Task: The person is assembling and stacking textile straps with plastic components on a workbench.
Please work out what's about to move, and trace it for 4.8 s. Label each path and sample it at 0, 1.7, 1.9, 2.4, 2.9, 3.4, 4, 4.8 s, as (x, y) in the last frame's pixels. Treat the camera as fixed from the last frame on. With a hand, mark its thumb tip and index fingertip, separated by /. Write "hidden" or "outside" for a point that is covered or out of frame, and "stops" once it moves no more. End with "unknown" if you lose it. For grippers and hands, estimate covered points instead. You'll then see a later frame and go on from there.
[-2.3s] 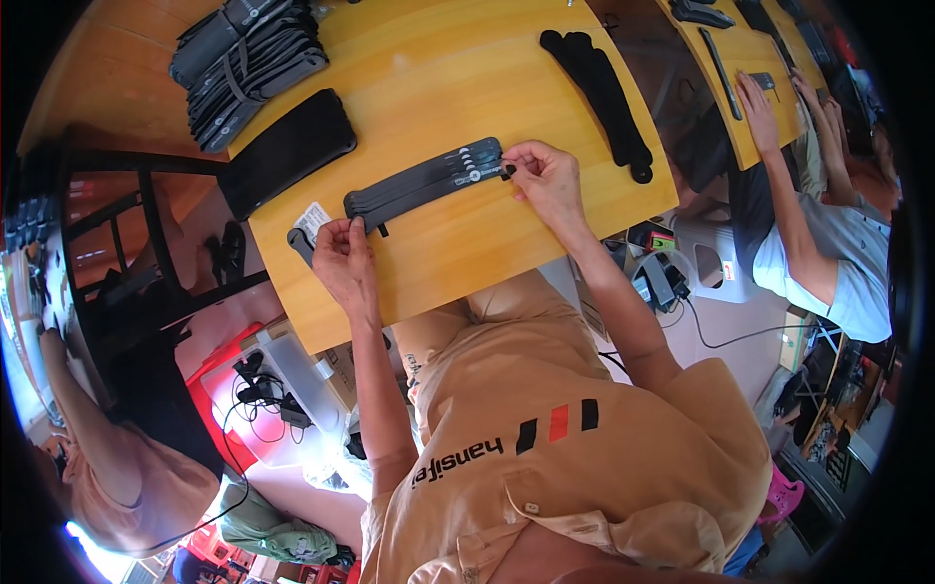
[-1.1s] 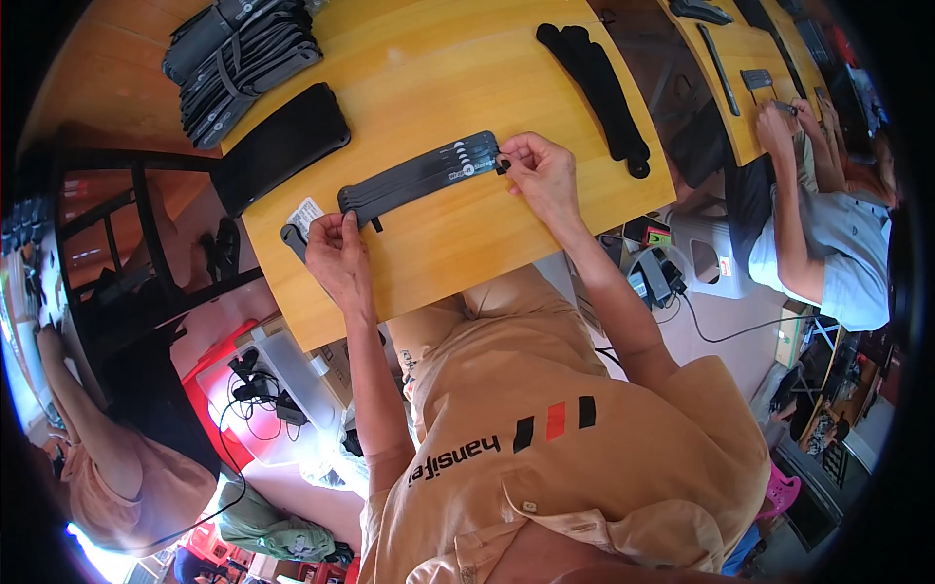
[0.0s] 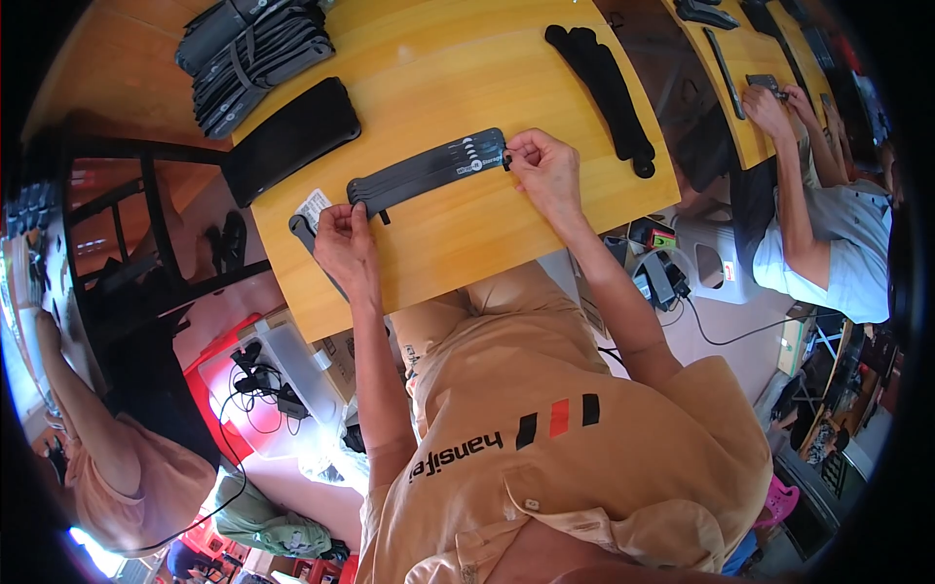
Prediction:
stack of narrow gray straps: (310, 241) (310, 241) (310, 241) (332, 260) (350, 316) (338, 314) (339, 306) (337, 303)
left hand: (358, 205)/(355, 214) (464, 209)/(436, 160) (388, 223)/(355, 191) (356, 284)/(324, 282) (382, 316)/(371, 308) (395, 322)/(399, 304) (425, 325)/(415, 306) (446, 322)/(422, 295)
right hand: (509, 154)/(509, 150) (491, 189)/(482, 156) (532, 171)/(530, 140) (477, 218)/(473, 188) (432, 360)/(404, 327) (443, 330)/(429, 323) (463, 340)/(455, 339) (468, 327)/(460, 325)

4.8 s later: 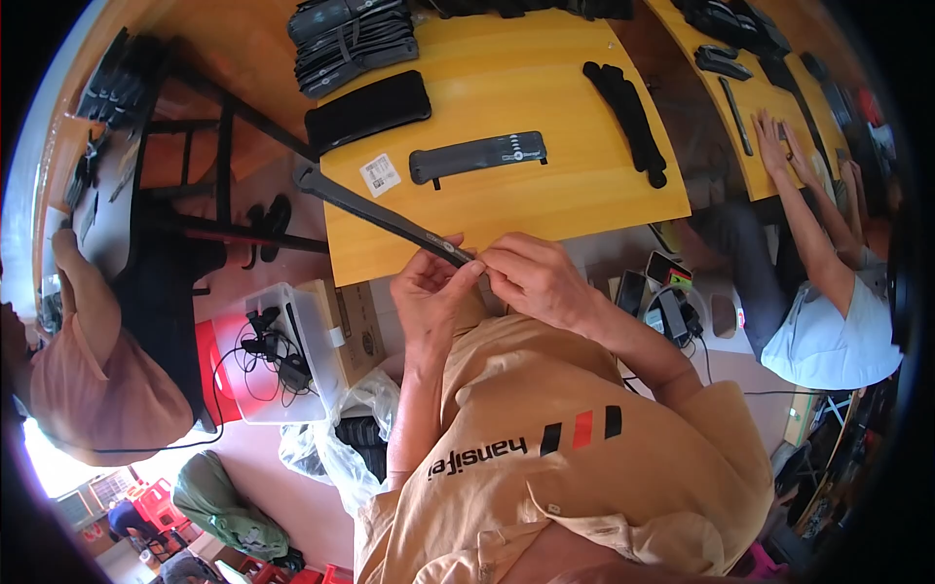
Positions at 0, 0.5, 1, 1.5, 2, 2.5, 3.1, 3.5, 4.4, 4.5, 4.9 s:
stack of narrow gray straps: (389, 220) (402, 217) (420, 223) (466, 237) (502, 255) (412, 318) (369, 239) (360, 224) stops
gray strap with white logo: hidden hidden hidden hidden (504, 250) (670, 49) (632, 47) (547, 230) (496, 228) (491, 217) (479, 178)
left hand: (477, 262)/(460, 237) (481, 270)/(466, 239) (470, 285)/(461, 297) (465, 326)/(478, 340) (489, 314)/(492, 344) (369, 404)/(368, 425) (397, 279)/(420, 286) (467, 253)/(450, 208) (445, 249)/(445, 247) (441, 237)/(440, 236) (419, 193)/(417, 195)
right hand: (496, 267)/(490, 260) (496, 271)/(490, 263) (490, 286)/(490, 282) (490, 332)/(492, 324) (506, 309)/(514, 314) (734, 61)/(726, 65) (721, 101)/(710, 81) (622, 219)/(609, 211) (571, 208)/(568, 207) (565, 200)/(562, 200) (548, 169)/(546, 163)

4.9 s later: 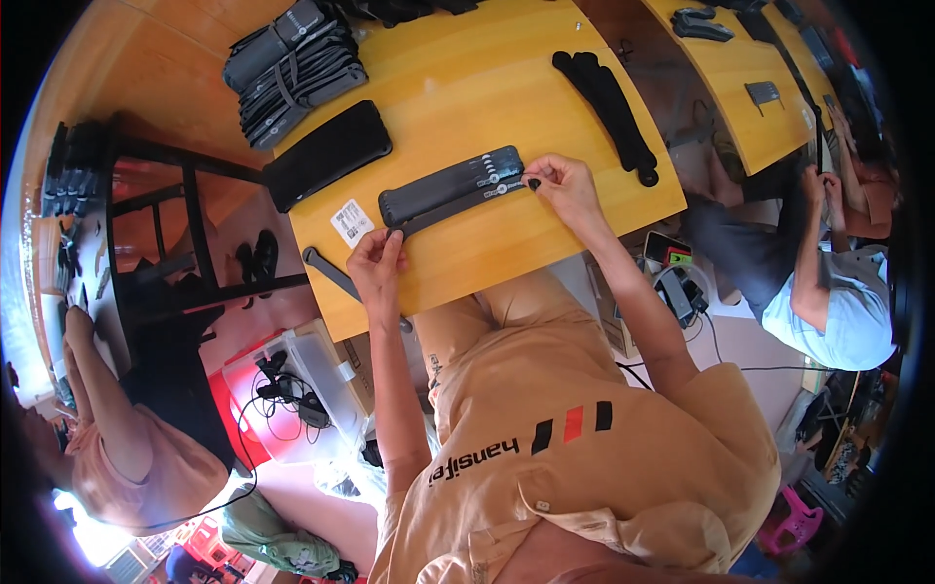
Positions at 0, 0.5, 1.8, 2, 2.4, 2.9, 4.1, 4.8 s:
left hand: (397, 232)/(396, 233) (394, 224)/(391, 226) (392, 221)/(387, 226) (391, 221)/(387, 225) (392, 222)/(387, 227) (392, 219)/(387, 224) (392, 217)/(385, 224) (386, 215)/(370, 204)
right hand: (530, 180)/(526, 175) (530, 177)/(528, 171) (526, 174)/(527, 170) (525, 172)/(527, 169) (527, 175)/(528, 170) (527, 175)/(529, 169) (529, 172)/(527, 169) (529, 174)/(530, 154)

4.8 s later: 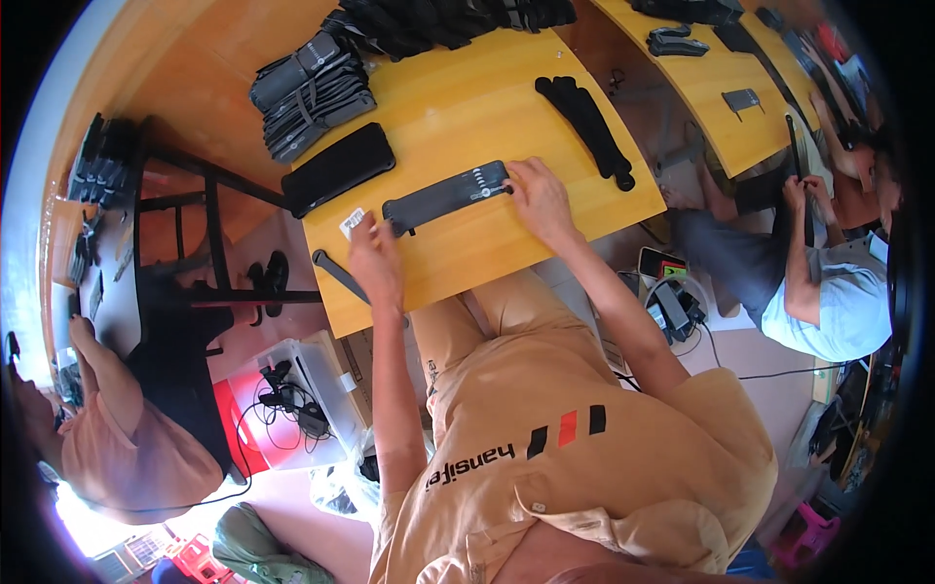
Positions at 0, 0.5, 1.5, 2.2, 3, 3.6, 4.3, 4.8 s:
stack of narrow gray straps: (346, 280) (346, 280) (346, 280) (366, 296) (372, 281) (364, 284) (383, 286) (403, 278)
left hand: (385, 223)/(372, 214) (458, 226)/(418, 190) (350, 239)/(328, 225) (386, 324)/(406, 313) (426, 309)/(423, 297) (433, 302)/(425, 294) (445, 324)/(444, 348) (438, 342)/(450, 366)
right hand: (513, 186)/(513, 167) (468, 222)/(469, 176) (477, 210)/(478, 173) (419, 327)/(403, 311) (462, 321)/(454, 318) (459, 311)/(459, 306) (458, 330)/(459, 327) (453, 341)/(452, 336)

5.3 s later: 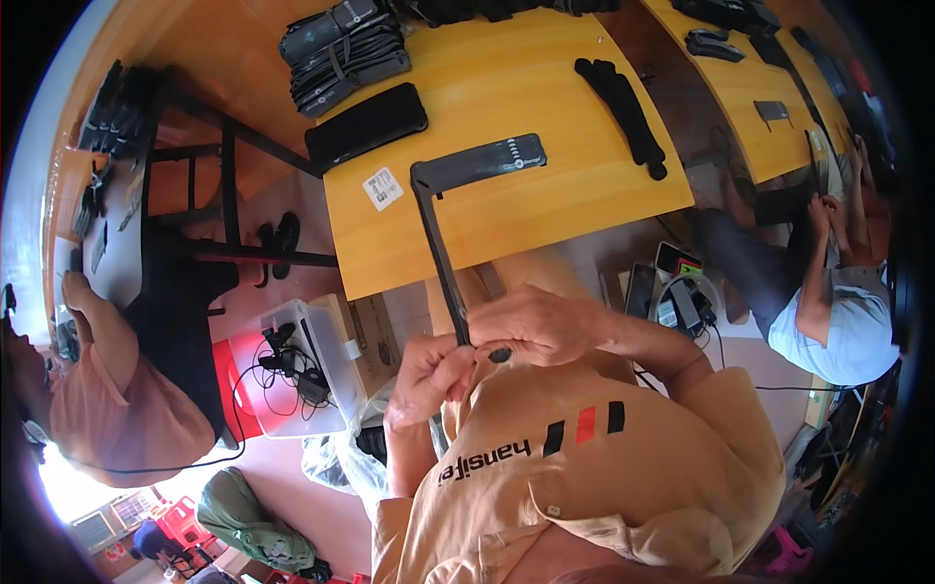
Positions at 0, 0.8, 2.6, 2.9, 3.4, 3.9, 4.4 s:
stack of narrow gray straps: (441, 263) (494, 327) (374, 219) stops
gray strap with white logo: (441, 260) (513, 307) (512, 259) (491, 226) (481, 187) stops
left hand: (468, 344)/(467, 375) (469, 356)/(488, 344) (486, 288)/(488, 288) (438, 245)/(441, 248) (426, 205)/(424, 208) stops
right hand: (481, 358)/(497, 342) (513, 310)/(523, 322) (579, 227)/(568, 218) (566, 207)/(558, 203) (545, 172)/(545, 165) stops

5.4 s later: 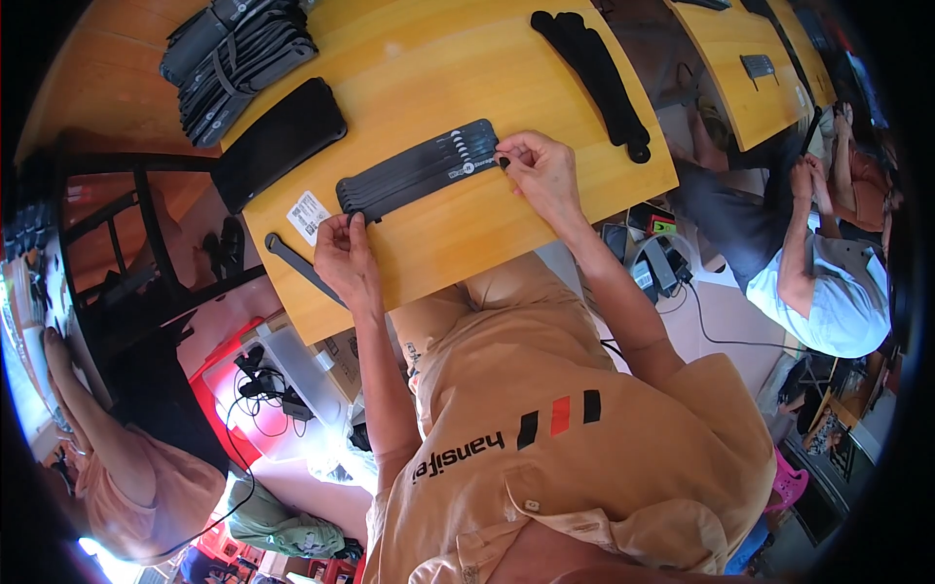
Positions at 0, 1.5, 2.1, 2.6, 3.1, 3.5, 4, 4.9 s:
stack of narrow gray straps: (304, 267) (304, 267) (304, 267) (304, 267) (304, 267) (304, 267) (319, 272) (325, 318)
left hand: (357, 215)/(354, 222) (357, 213)/(352, 220) (356, 211)/(346, 219) (340, 214)/(320, 209) (427, 199)/(376, 161) (407, 201)/(352, 168) (316, 347)/(325, 330) (403, 326)/(401, 307)
right hand: (502, 157)/(501, 150) (503, 156)/(501, 151) (505, 150)/(500, 145) (507, 150)/(504, 141) (441, 201)/(438, 148) (469, 176)/(469, 124) (392, 309)/(361, 298) (444, 334)/(429, 333)

